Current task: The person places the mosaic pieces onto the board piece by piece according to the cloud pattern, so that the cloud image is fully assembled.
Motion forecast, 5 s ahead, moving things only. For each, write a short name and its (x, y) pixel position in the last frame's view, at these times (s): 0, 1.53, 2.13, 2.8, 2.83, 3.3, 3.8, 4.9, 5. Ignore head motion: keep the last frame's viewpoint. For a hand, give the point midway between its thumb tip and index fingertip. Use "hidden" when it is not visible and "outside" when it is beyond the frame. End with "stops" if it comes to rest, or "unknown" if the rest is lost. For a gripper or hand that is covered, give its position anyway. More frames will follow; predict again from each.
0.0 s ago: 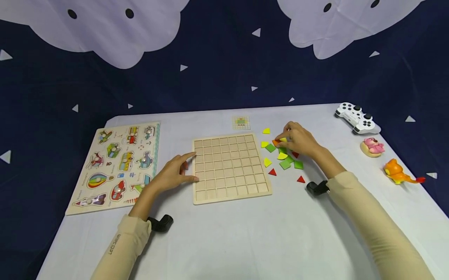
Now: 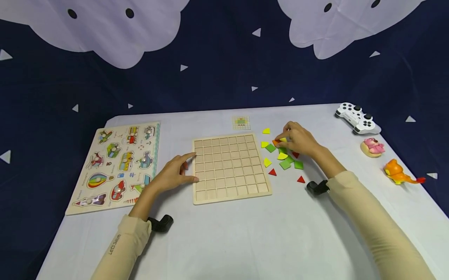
orange square mosaic piece: (276, 143) (273, 142) (254, 145) (233, 147) (232, 147) (226, 147) stops
right hand: (277, 143) (274, 144) (255, 146) (234, 149) (233, 149) (226, 149) (224, 150) (265, 132) (268, 131)

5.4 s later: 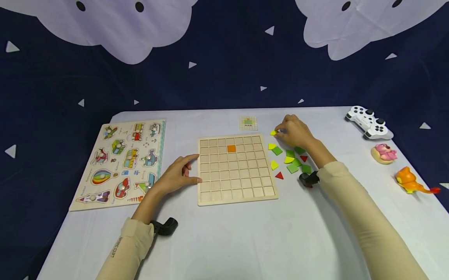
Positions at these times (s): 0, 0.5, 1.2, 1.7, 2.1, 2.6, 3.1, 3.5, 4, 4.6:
yellow quarter-circle mosaic piece: (274, 133) (273, 132) (266, 134) (244, 139) (228, 143) (223, 148) stops
right hand: (277, 133) (278, 134) (270, 136) (248, 141) (232, 146) (226, 150) (224, 150) (226, 145) (253, 138) (274, 154)

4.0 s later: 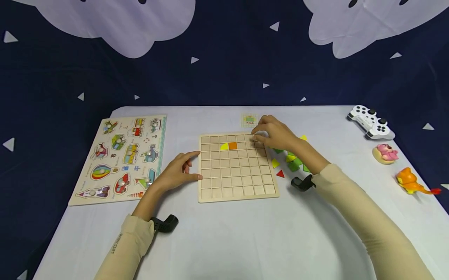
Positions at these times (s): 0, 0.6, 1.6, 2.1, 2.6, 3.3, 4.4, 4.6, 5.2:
yellow quarter-circle mosaic piece: (275, 163) (275, 163) (275, 163) (276, 162) (277, 161) (256, 157) (230, 153) (226, 154) (217, 155)
right hand: (254, 136) (276, 153) (277, 164) (278, 164) (281, 164) (260, 159) (234, 155) (230, 155) (220, 156)

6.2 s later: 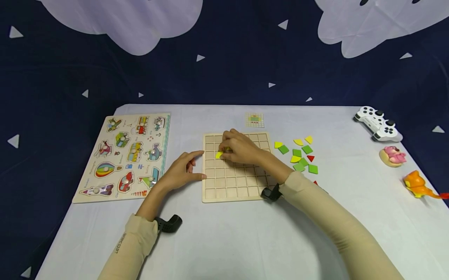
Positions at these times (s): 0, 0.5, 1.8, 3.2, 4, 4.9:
yellow quarter-circle mosaic piece: (299, 142) (299, 142) hidden (299, 142) (295, 142) (277, 142)
right hand: (221, 155) (225, 150) (299, 141) (304, 144) (298, 145) (279, 146)

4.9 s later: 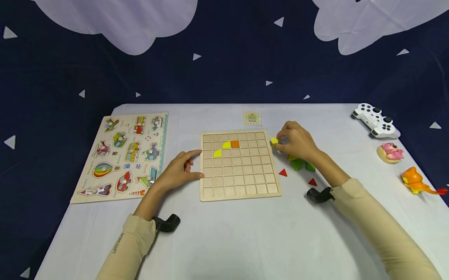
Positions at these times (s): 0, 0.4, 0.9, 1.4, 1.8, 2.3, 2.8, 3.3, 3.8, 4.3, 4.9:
yellow quarter-circle mosaic piece: (274, 141) (260, 146) (249, 149) (238, 155) (231, 158) (221, 161) stops
right hand: (277, 144) (263, 149) (253, 152) (241, 158) (234, 160) (225, 163) (220, 163) (220, 163) (234, 153) (275, 133) (308, 131)

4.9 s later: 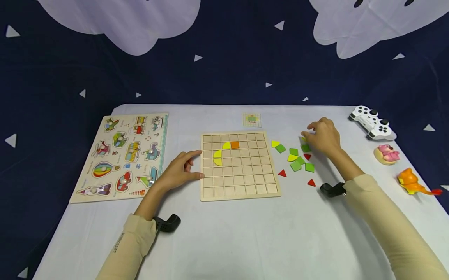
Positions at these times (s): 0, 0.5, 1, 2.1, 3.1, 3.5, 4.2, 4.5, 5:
yellow quarter-circle mosaic piece: hidden (307, 135) (305, 136) (289, 136) (251, 140) (245, 142) stops
right hand: (307, 132) (308, 138) (306, 138) (291, 138) (252, 143) (245, 145) (243, 146) (244, 146) (261, 141)

